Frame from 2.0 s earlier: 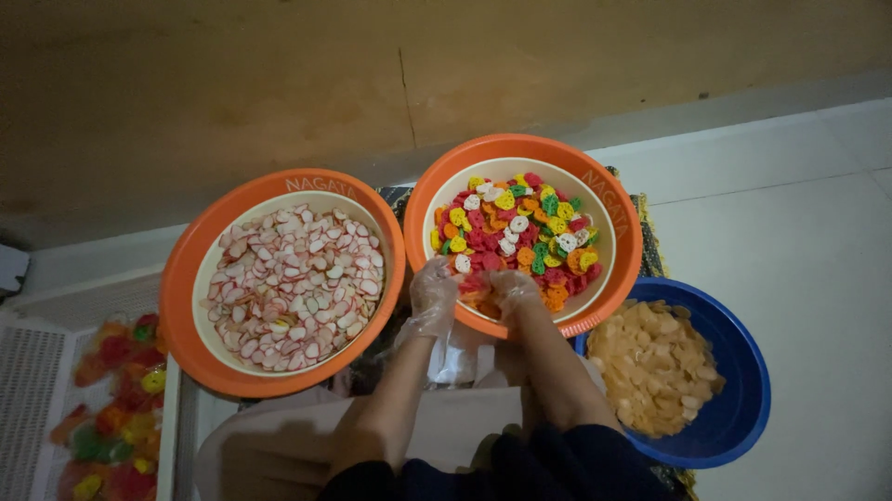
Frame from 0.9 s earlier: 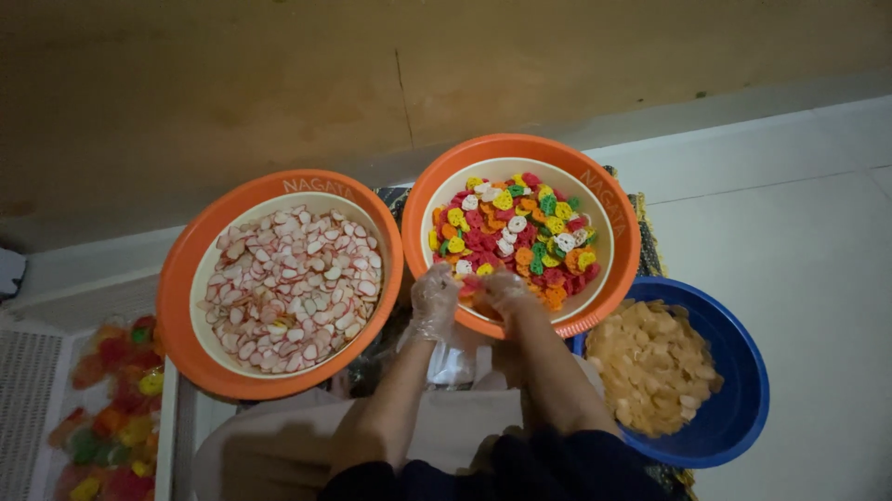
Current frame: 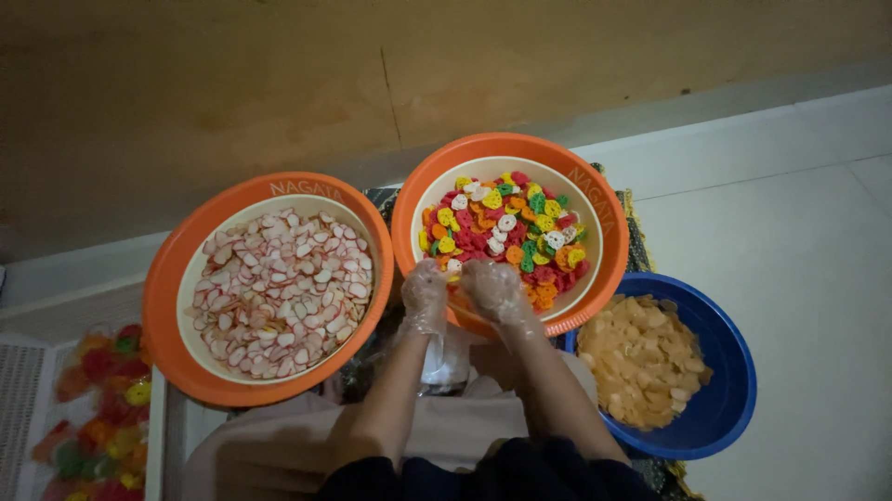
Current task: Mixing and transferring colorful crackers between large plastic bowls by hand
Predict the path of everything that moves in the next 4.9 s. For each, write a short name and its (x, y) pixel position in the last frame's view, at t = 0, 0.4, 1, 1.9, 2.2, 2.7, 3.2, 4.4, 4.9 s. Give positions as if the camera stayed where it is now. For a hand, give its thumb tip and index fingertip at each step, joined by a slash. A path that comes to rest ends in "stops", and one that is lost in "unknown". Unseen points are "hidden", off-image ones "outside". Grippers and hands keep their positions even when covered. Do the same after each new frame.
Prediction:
left hand: (439, 265)/(437, 264) (444, 265)/(436, 263) (454, 267)/(435, 258) (438, 274)/(432, 266) (442, 275)/(434, 264) (445, 270)/(435, 262) (439, 270)/(436, 264) (442, 258)/(436, 257) (460, 270)/(443, 268)
right hand: (463, 272)/(465, 277) (461, 295)/(461, 295) (456, 296)/(451, 280) (459, 282)/(477, 292) (479, 276)/(482, 269) (488, 304)/(486, 300) (475, 306)/(483, 300) (451, 281)/(456, 276) (463, 276)/(459, 268)

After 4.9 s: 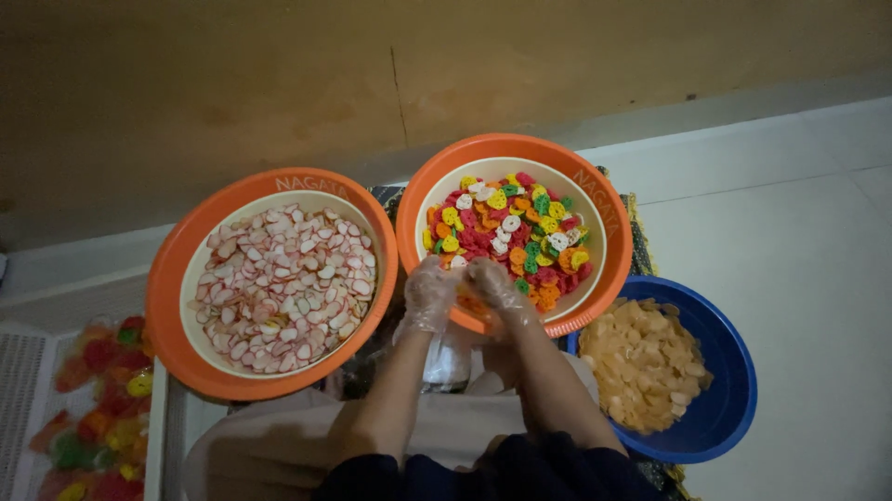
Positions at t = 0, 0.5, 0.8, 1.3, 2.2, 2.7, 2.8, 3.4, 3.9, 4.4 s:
left hand: (462, 268)/(446, 266) (441, 266)/(440, 257) (439, 265)/(439, 257) (443, 267)/(439, 259) (440, 270)/(441, 264) (431, 270)/(430, 263) (433, 269)/(434, 260) (439, 264)/(440, 254) stops
right hand: (465, 275)/(461, 266) (477, 272)/(480, 269) (480, 309)/(477, 306) (474, 269)/(475, 257) (470, 284)/(480, 276) (491, 277)/(493, 274) (477, 298)/(479, 288) (498, 300)/(500, 304) (471, 280)/(475, 271) (453, 270)/(460, 265)

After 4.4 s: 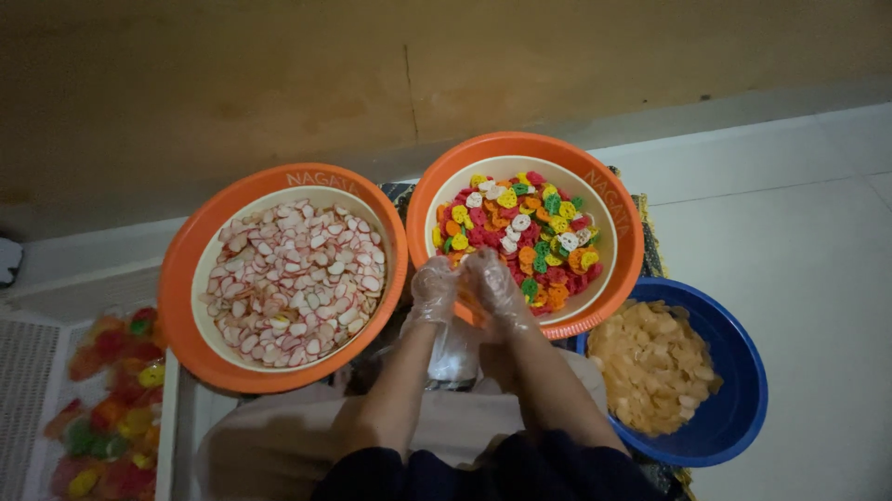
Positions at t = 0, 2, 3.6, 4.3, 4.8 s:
clear plastic bag of colorful crackers: (467, 292) (98, 412) outside stops
clear plastic bag for crackers: hidden hidden hidden (420, 349) (472, 287)
left hand: (450, 262)/(446, 263) (125, 398)/(115, 388) (309, 327)/(308, 323) (362, 321)/(346, 324) (404, 306)/(395, 288)
right hand: (458, 269)/(465, 263) (67, 377)/(74, 374) (393, 342)/(391, 332) (405, 356)/(405, 353) (490, 268)/(496, 265)

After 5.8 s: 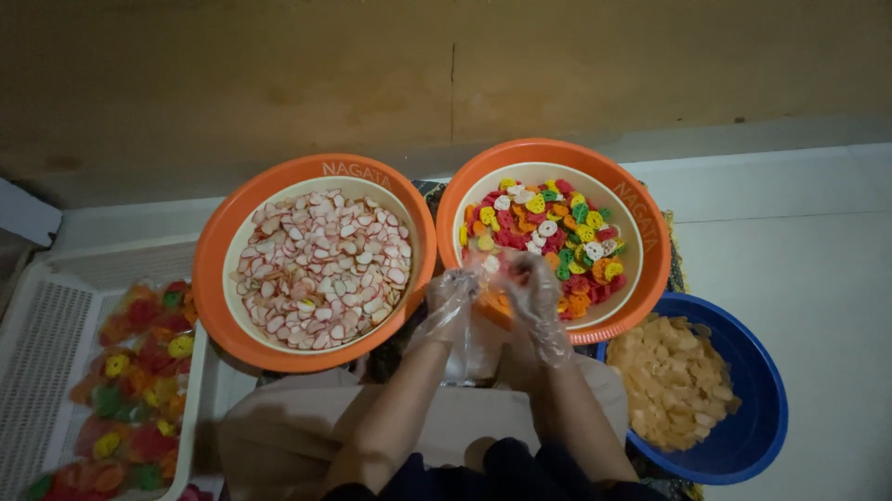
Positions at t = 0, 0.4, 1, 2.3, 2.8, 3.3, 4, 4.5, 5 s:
left hand: (473, 275)/(471, 274) (474, 276)/(474, 279) (484, 281)/(480, 272) (484, 253)/(475, 248) (473, 265)/(465, 260) (470, 274)/(479, 260) (514, 278)/(491, 273) (487, 262)/(486, 254) (481, 261)/(481, 250)
right hand: (499, 264)/(519, 256) (488, 278)/(493, 272) (483, 292)/(489, 273) (497, 304)/(496, 293) (518, 288)/(523, 287) (519, 283)/(524, 278) (495, 281)/(509, 264) (508, 285)/(512, 277) (509, 315)/(512, 311)

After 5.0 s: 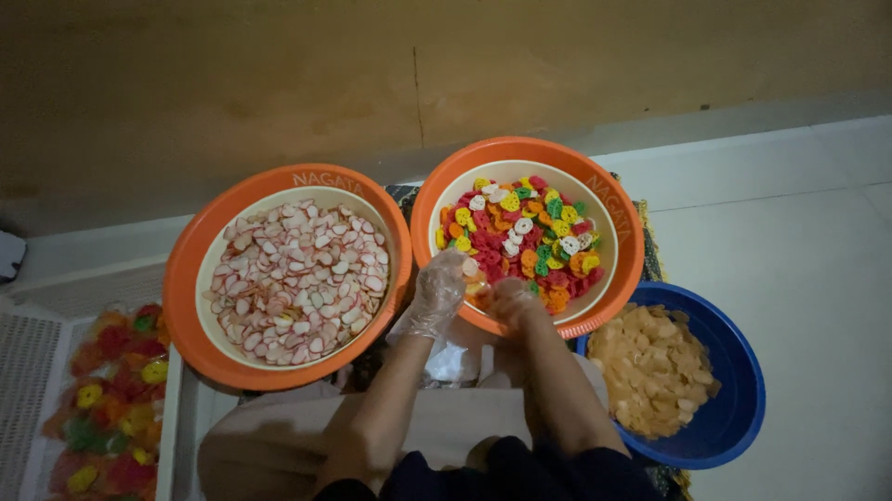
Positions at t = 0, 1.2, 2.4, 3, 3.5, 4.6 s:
clear plastic bag for crackers: (475, 281) (481, 284) (487, 293) (482, 290) (494, 297) (495, 297)
left hand: (461, 264)/(461, 253) (462, 267)/(468, 258) (473, 272)/(472, 262) (463, 281)/(468, 261) (475, 269)/(476, 275) (476, 284)/(481, 274)
right hand: (495, 315)/(498, 311) (502, 331)/(488, 310) (503, 275)/(508, 272) (506, 328)/(495, 316) (495, 275)/(499, 251) (540, 293)/(537, 292)

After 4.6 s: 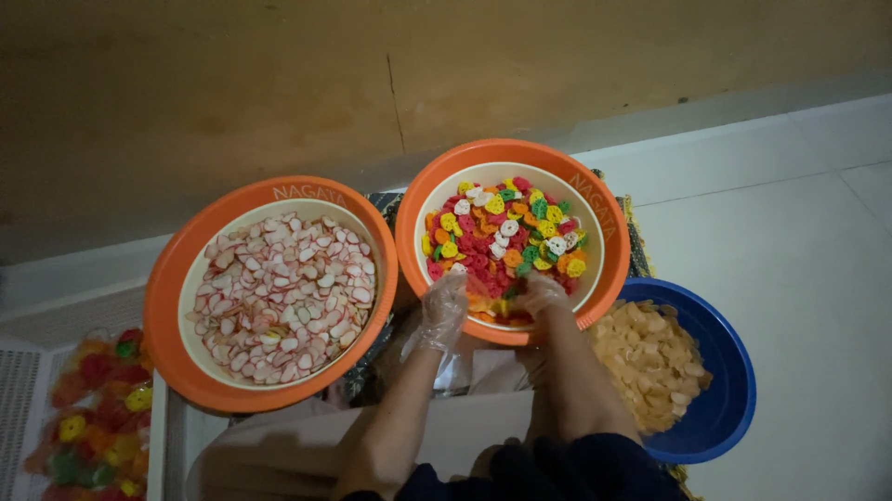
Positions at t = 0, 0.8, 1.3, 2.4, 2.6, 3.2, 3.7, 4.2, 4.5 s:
left hand: (462, 286)/(466, 276) (463, 285)/(465, 271) (464, 284)/(467, 272) (456, 271)/(444, 255) (453, 281)/(440, 260) (456, 277)/(440, 259) (457, 270)/(437, 261) (462, 275)/(439, 263) (474, 281)/(445, 264)
right hand: (527, 291)/(524, 291) (480, 278)/(488, 254) (470, 277)/(470, 265) (476, 263)/(473, 257) (466, 282)/(468, 265) (488, 258)/(488, 263) (490, 308)/(488, 299) (465, 276)/(470, 268) (470, 292)/(469, 290)

